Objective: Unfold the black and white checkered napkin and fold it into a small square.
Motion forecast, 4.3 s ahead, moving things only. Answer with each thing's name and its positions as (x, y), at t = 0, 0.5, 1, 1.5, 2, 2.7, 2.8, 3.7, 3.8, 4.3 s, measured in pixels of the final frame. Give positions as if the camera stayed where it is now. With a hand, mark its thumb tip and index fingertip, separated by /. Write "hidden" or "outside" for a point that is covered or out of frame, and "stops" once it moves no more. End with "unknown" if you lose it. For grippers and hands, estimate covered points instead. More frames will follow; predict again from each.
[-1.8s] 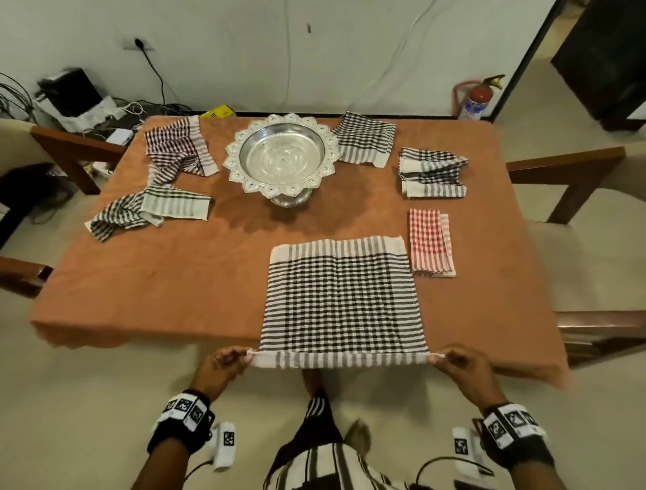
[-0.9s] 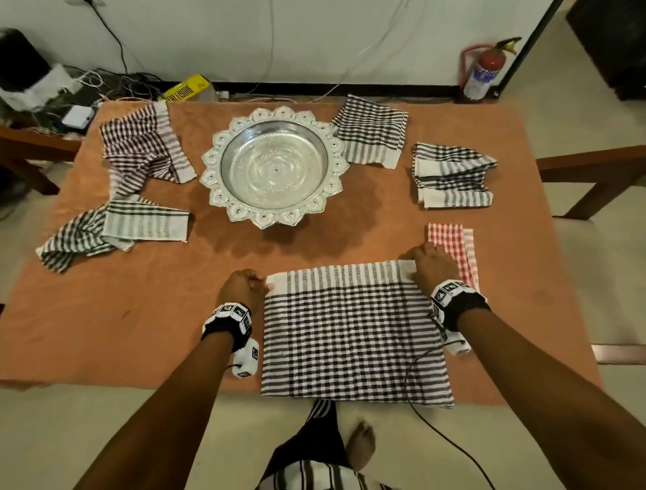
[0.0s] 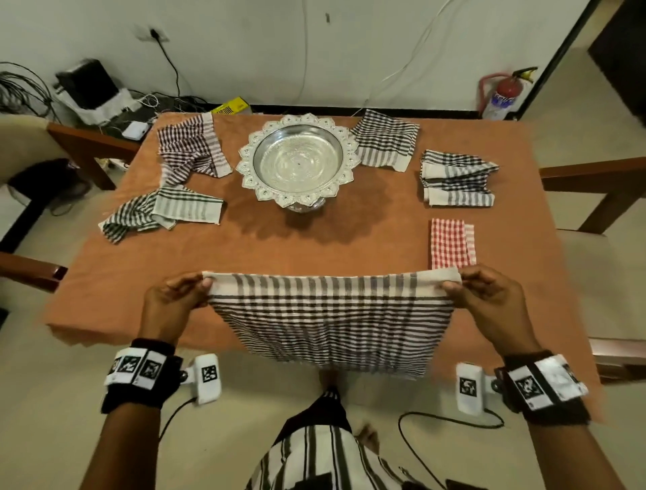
black and white checkered napkin: (333, 321) (325, 297) (331, 302) (328, 288) stops
left hand: (207, 284)/(211, 280) (258, 225)/(253, 225) (271, 215)/(266, 222) (287, 302)/(282, 284) (308, 319)/(289, 292) (313, 276)/(298, 258) (316, 279)/(300, 259) (291, 251)/(283, 226) (279, 249)/(274, 225) (276, 214)/(271, 217)
right hand: (446, 288)/(449, 282) (397, 233)/(402, 236) (395, 226)/(403, 229) (377, 310)/(371, 296) (341, 327)/(364, 302) (331, 284)/(335, 260) (326, 283)/(334, 261) (337, 258)/(345, 233) (358, 254)/(367, 230) (392, 223)/(402, 221)

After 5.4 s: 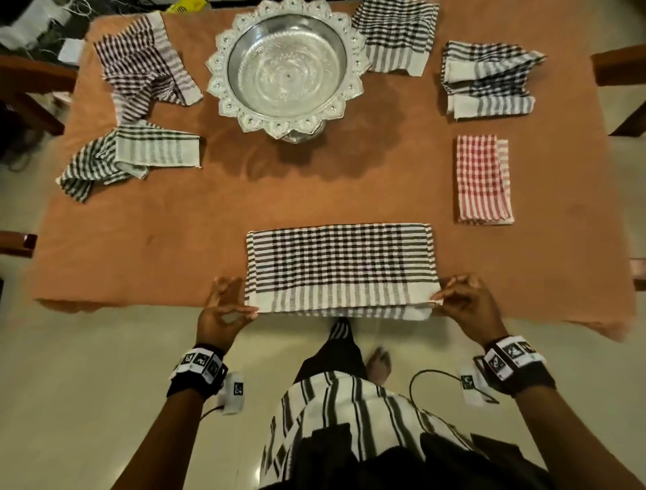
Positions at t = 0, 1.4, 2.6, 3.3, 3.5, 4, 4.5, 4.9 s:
black and white checkered napkin: (341, 269) (338, 268) (339, 257) (339, 244) stops
left hand: (255, 316)/(255, 308) (315, 264)/(290, 236) (245, 215)/(239, 216) (329, 251)/(309, 227) (307, 255)/(282, 226) (328, 249)/(307, 219) (352, 257)/(327, 224) (332, 237)/(333, 228)
right hand: (431, 308)/(431, 294) (343, 269)/(364, 234) (428, 215)/(436, 214) (338, 246)/(345, 224) (369, 247)/(388, 221) (426, 246)/(431, 253) (408, 247)/(416, 245) (404, 236)/(403, 225)

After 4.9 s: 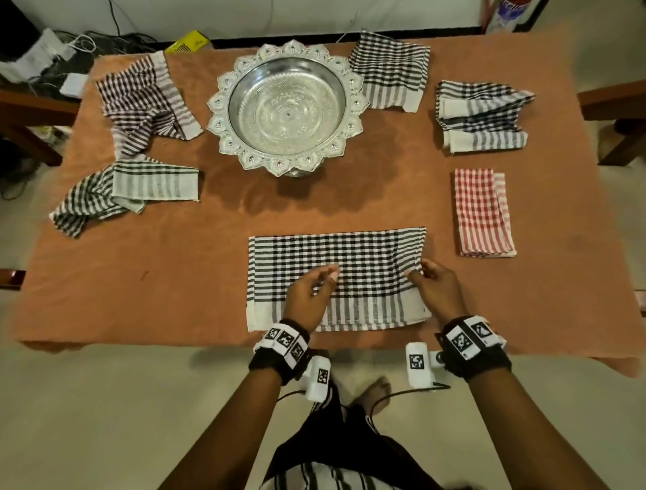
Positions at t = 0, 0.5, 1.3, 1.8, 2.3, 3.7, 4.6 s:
black and white checkered napkin: (341, 280) (315, 274) (287, 281) (280, 277) (280, 277) (291, 282) (286, 276)
left hand: (335, 275)/(336, 265) (332, 265)/(329, 274) (260, 278)/(264, 265) (260, 285)/(257, 263) (273, 292)/(265, 266) (262, 248)/(254, 236) (246, 276)/(244, 263)
right hand: (408, 272)/(407, 260) (375, 272)/(369, 267) (362, 292)/(363, 278) (284, 288)/(280, 269) (295, 289)/(322, 257) (326, 238)/(335, 238) (338, 267)/(337, 261)

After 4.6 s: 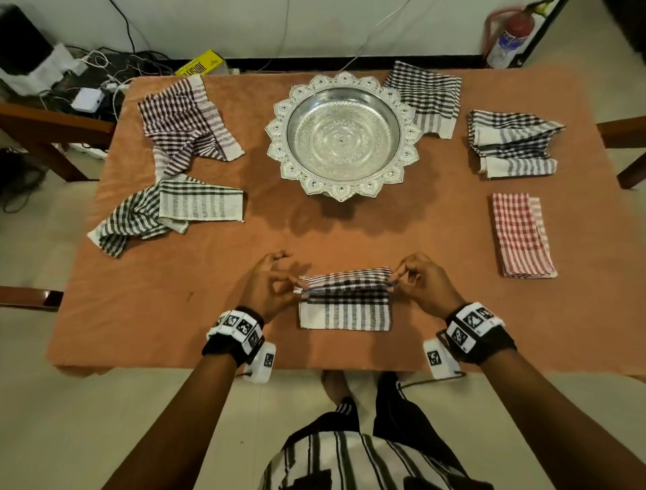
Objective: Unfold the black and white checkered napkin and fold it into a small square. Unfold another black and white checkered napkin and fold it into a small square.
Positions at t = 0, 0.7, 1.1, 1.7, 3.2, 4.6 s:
black and white checkered napkin: (345, 298) (344, 305) (342, 306) (342, 306) (358, 308) (645, 180)
black and white checkered napkin: (512, 143) (512, 143) (512, 143) (512, 143) (512, 143) (529, 138)
left hand: (305, 298)/(305, 286) (311, 332)/(308, 316) (324, 303)/(322, 278) (330, 314)/(313, 284) (359, 300)/(354, 293) (528, 167)/(522, 124)
right hand: (395, 288)/(395, 283) (386, 334)/(387, 323) (359, 305)/(358, 276) (343, 321)/(366, 287) (435, 308)/(427, 315) outside

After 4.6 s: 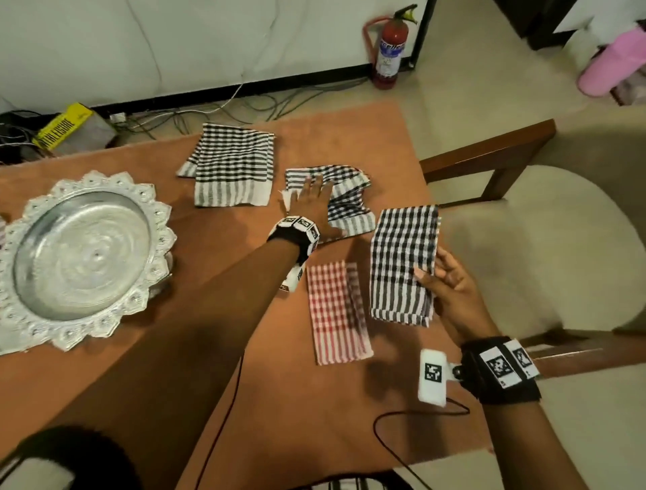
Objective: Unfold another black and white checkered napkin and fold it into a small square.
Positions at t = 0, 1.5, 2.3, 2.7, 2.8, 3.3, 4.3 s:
black and white checkered napkin: (404, 265) (319, 198) stops
black and white checkered napkin: (331, 200) (233, 318) (220, 335) (175, 400) (174, 405) (155, 400) (128, 357)
left hand: (340, 230)/(328, 182) (223, 344)/(212, 331) (158, 374)/(142, 379) (102, 468)/(70, 476) (111, 476)/(76, 485) outside outside
right hand: (417, 273)/(420, 246) (335, 214)/(349, 197) (258, 325)/(245, 315) (126, 459)/(147, 468) (101, 477)/outside (157, 446)/(154, 459) (166, 308)/(194, 307)

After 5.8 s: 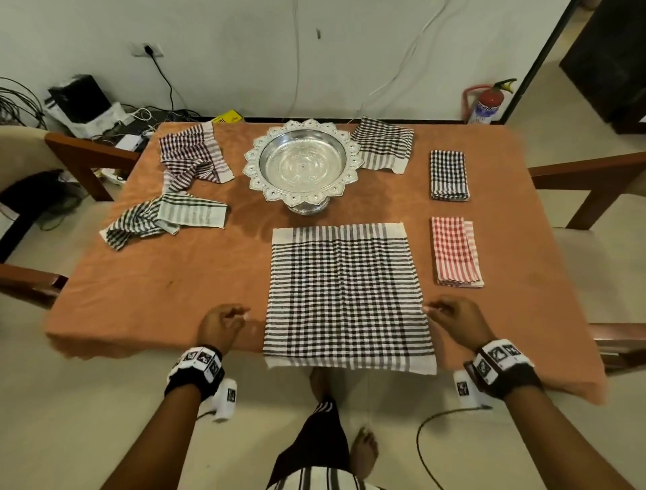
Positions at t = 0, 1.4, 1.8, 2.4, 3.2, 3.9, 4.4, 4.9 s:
left hand: (242, 322)/(247, 313) (273, 215)/(266, 214) (271, 321)/(264, 334) (263, 325)/(255, 325) (291, 318)/(266, 292) (332, 266)/(314, 246) (297, 267)/(276, 245) (316, 245)/(302, 224)
right hand: (424, 312)/(424, 312) (401, 216)/(408, 212) (431, 336)/(439, 352) (423, 340)/(431, 337) (382, 311)/(409, 290) (336, 266)/(350, 245) (380, 263)/(403, 246) (340, 243)/(346, 223)

